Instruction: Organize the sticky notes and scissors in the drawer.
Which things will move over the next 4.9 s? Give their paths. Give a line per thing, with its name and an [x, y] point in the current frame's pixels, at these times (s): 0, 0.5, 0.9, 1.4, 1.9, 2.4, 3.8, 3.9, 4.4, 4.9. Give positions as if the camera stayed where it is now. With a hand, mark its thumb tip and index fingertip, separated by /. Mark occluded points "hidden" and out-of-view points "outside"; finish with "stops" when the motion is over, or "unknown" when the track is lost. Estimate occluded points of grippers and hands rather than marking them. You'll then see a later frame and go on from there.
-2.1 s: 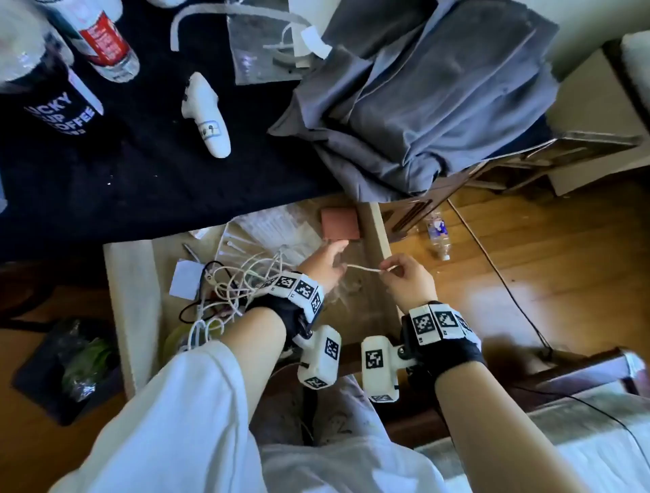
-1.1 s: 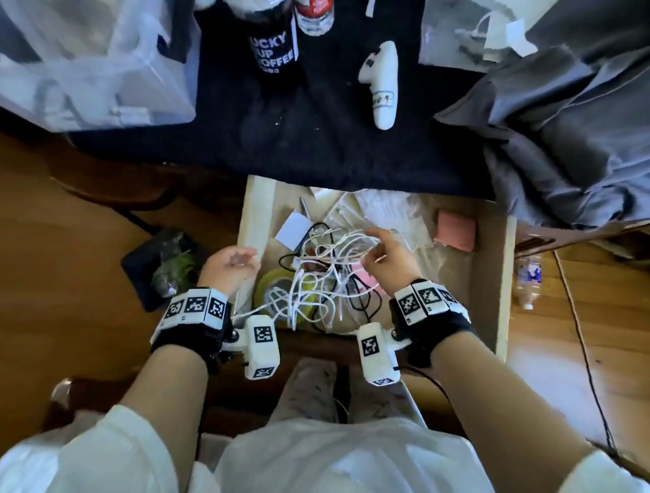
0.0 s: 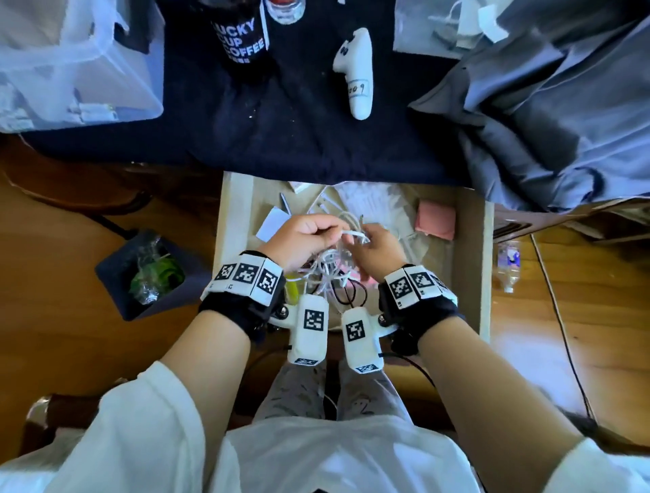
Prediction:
white data cable: [333, 259] [378, 274] [360, 272] [354, 260] [384, 276] [350, 279] [350, 279] [352, 283] [353, 286] [367, 264]
thin off-white cable: [346, 226] [346, 226] [346, 226] [346, 226] [346, 226] [346, 226] [346, 226] [346, 226] [346, 226] [402, 224]
salmon pink sticky note pad: [435, 220] [435, 220] [435, 220] [435, 220] [435, 220] [438, 214] [307, 236] [302, 244] [299, 258] [301, 258]
bright pink sticky note pad: [361, 274] [361, 274] [361, 274] [361, 274] [361, 274] [361, 274] [361, 274] [361, 274] [370, 273] [375, 263]
left hand: [336, 230]/[353, 231] [339, 236]/[345, 226] [331, 273]/[326, 253] [319, 244]/[324, 248] [350, 260]/[352, 272] [294, 240]/[300, 232] [311, 229]/[309, 226] [306, 236]/[303, 235] [303, 250]/[299, 247] [304, 250]/[299, 247]
right hand: [337, 236]/[345, 235] [405, 279]/[391, 267] [383, 294]/[382, 248] [377, 292]/[389, 242] [401, 296]/[403, 269] [402, 240]/[423, 218] [368, 263]/[365, 257] [373, 270]/[366, 265] [378, 278]/[372, 264] [396, 272]/[383, 262]

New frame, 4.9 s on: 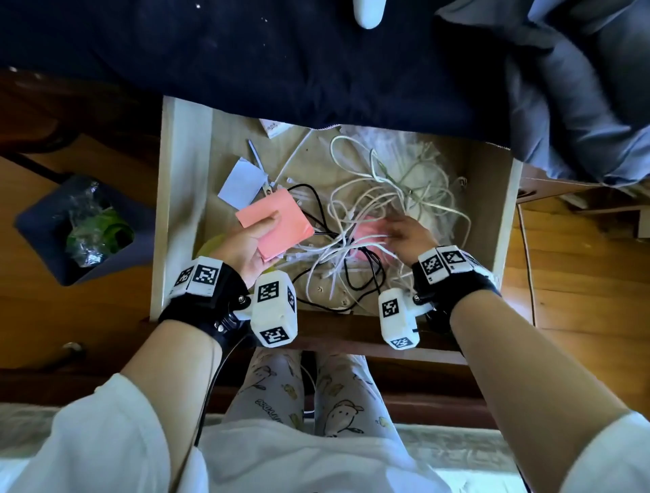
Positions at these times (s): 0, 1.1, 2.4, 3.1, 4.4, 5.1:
white data cable: [355, 234] [328, 265] stops
salmon pink sticky note pad: [275, 224] [319, 189] [205, 210] [209, 238] [245, 226] [258, 213]
bright pink sticky note pad: [371, 237] [410, 169] [174, 223] [189, 240] [234, 239] [242, 226]
pale blue sticky note pad: [242, 184] [242, 184] [242, 184] [243, 194] [255, 218] [263, 204]
left hand: [279, 215]/[273, 210] [315, 175]/[324, 163] [225, 206]/[219, 193] [221, 239]/[219, 221] [256, 218]/[251, 196] [276, 256]/[255, 185]
right hand: [389, 243]/[373, 230] [412, 205]/[402, 178] [265, 192]/[266, 177] [260, 182]/[263, 176] [281, 211]/[270, 190] [296, 203]/[284, 177]

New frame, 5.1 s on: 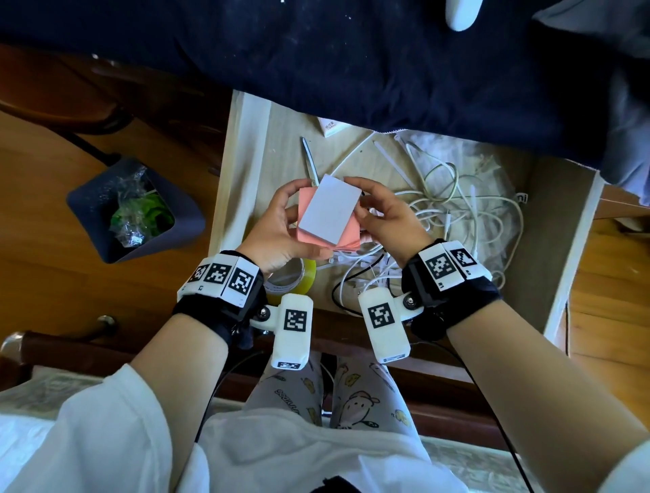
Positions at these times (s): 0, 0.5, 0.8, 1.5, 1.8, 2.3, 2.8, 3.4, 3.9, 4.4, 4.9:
black cable: [350, 283] [350, 283] [350, 283] [350, 283] [350, 283] [331, 200] [342, 224] [347, 247] [396, 297] stops
salmon pink sticky note pad: [327, 219] [329, 225] [298, 206] [271, 198] [257, 206] [281, 201] [296, 196] [296, 190] [298, 192] [299, 207] [298, 206]
bright pink sticky note pad: [343, 241] [344, 248] [321, 228] [299, 213] [291, 221] hidden hidden hidden hidden hidden hidden
pale blue sticky note pad: [329, 208] [324, 215] [298, 196] [267, 192] [256, 203] [266, 199] [283, 191] [278, 191] [286, 192] [287, 192] [291, 190]
red-handled scissors: [312, 171] [312, 171] [312, 171] [312, 171] [312, 171] [312, 171] [343, 184] [347, 205] [360, 213] [336, 212] [339, 224]
left hand: [331, 261]/[314, 186] [321, 258]/[316, 179] [292, 234]/[275, 174] [232, 219]/[220, 189] [233, 225]/[221, 192] [263, 196]/[265, 168] [301, 218]/[310, 187] [307, 217]/[311, 193] [301, 216]/[306, 205] [297, 216]/[308, 186] [298, 219]/[307, 209]
right hand: [353, 207]/[345, 180] [344, 211]/[338, 188] [322, 198]/[323, 175] [301, 191]/[296, 168] [296, 191]/[284, 182] [321, 226]/[315, 186] [347, 210]/[341, 192] [350, 219]/[344, 215] [359, 231]/[351, 228] [339, 225]/[327, 222] [340, 237]/[332, 239]

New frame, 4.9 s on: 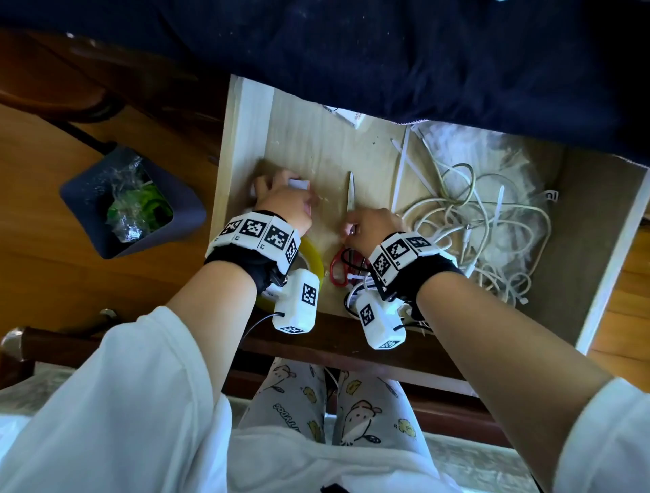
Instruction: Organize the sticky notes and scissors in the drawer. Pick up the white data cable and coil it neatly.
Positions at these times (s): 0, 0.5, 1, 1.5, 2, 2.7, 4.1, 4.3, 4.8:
white data cable: [366, 285] [366, 285] [366, 285] [366, 285] [366, 285] [366, 285] [366, 285] [366, 285] [481, 231]
thin off-white cable: [479, 215] [479, 215] [479, 215] [479, 215] [479, 215] [479, 215] [479, 215] [479, 215] [521, 205]
black cable: [355, 264] [355, 264] [355, 264] [355, 264] [355, 264] [355, 264] [355, 264] [355, 264] [421, 232]
salmon pink sticky note pad: [304, 204] [304, 203] [304, 205] [306, 206] [271, 191] [300, 202] stops
pale blue sticky note pad: [297, 186] [291, 195] [289, 201] [289, 204] [285, 203] [278, 201] stops
red-handled scissors: [350, 226] [337, 214] [335, 206] stops
small cartoon-printed pack: [349, 117] [349, 117] [336, 120] [339, 154] [316, 207] [356, 246] [334, 293] stops
left hand: [304, 217]/[314, 206] [302, 215]/[307, 180] [295, 219]/[292, 186] [296, 230]/[279, 198] [282, 237]/[279, 204] [298, 250]/[319, 236] [326, 258]/[350, 242] [330, 273]/[348, 261] [333, 266]/[346, 264]
right hand: [350, 237]/[341, 239] [349, 206]/[335, 201] [340, 138]/[356, 101] [330, 175]/[351, 128] [303, 229]/[322, 192] [346, 267]/[360, 227] [330, 302]/[341, 270] [337, 305]/[343, 268] [390, 282]/[385, 254]

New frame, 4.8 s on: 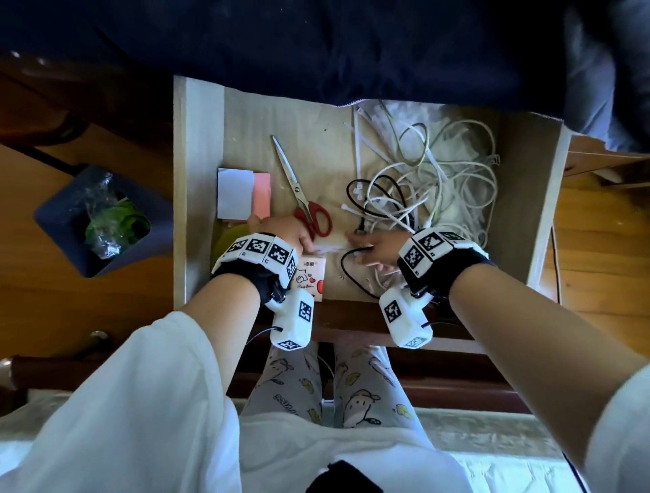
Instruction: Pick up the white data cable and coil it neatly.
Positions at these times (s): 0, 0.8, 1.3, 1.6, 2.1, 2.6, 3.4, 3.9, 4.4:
white data cable: [416, 193] [437, 197] [437, 197] [443, 229] [438, 226] [430, 220] [586, 210] hidden hidden
thin off-white cable: [455, 168] [541, 294] stops
black cable: [378, 208] [393, 267] stops
red-handled scissors: [301, 195] [286, 166] [297, 165] [297, 165] [297, 165] [297, 165] [297, 165] hidden hidden
left hand: [301, 250]/[314, 247] [284, 199]/[297, 181] [375, 234]/[379, 225] [414, 261]/[412, 241] [386, 212]/[396, 218] [352, 199]/[362, 205] [476, 169]/[486, 163] unknown
right hand: [356, 259]/[351, 235] [322, 196]/[314, 179] [451, 247]/[449, 229] [425, 273]/[419, 250] [409, 237]/[410, 201] [440, 202]/[433, 197] [523, 101]/[525, 158] [619, 75]/outside unknown

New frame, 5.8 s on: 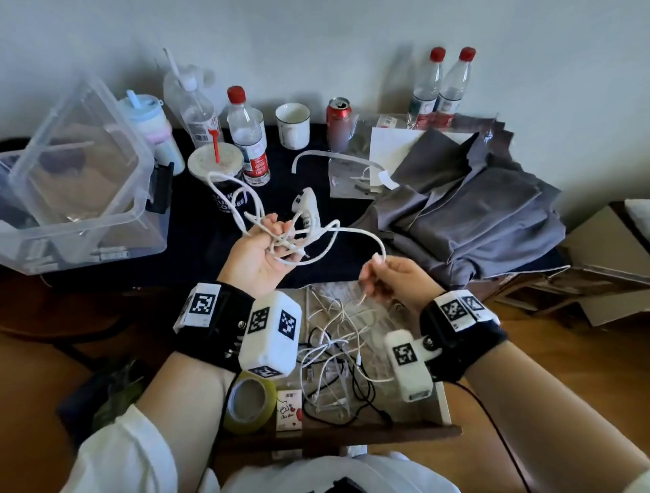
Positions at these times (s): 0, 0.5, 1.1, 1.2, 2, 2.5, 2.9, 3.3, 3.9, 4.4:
white data cable: [282, 236] [286, 252] [304, 256] [305, 255] [299, 264] [305, 266] [272, 255] [301, 258] [298, 254] [288, 257]
left hand: [284, 227]/[278, 220] [287, 251]/[292, 235] [303, 249]/[320, 243] [297, 243]/[313, 242] [316, 265]/[333, 256] [318, 267]/[335, 259] [255, 250]/[267, 260] [303, 262]/[303, 263] [299, 260]/[299, 260] [293, 258]/[297, 260]
right hand: [370, 256]/[362, 278] [385, 244]/[373, 256] [360, 258]/[371, 252] [341, 272]/[348, 266] [323, 287]/[344, 297] [328, 295]/[346, 303] [376, 288]/[387, 304] [331, 277]/[350, 297] [327, 285]/[336, 293] [359, 300]/[362, 302]

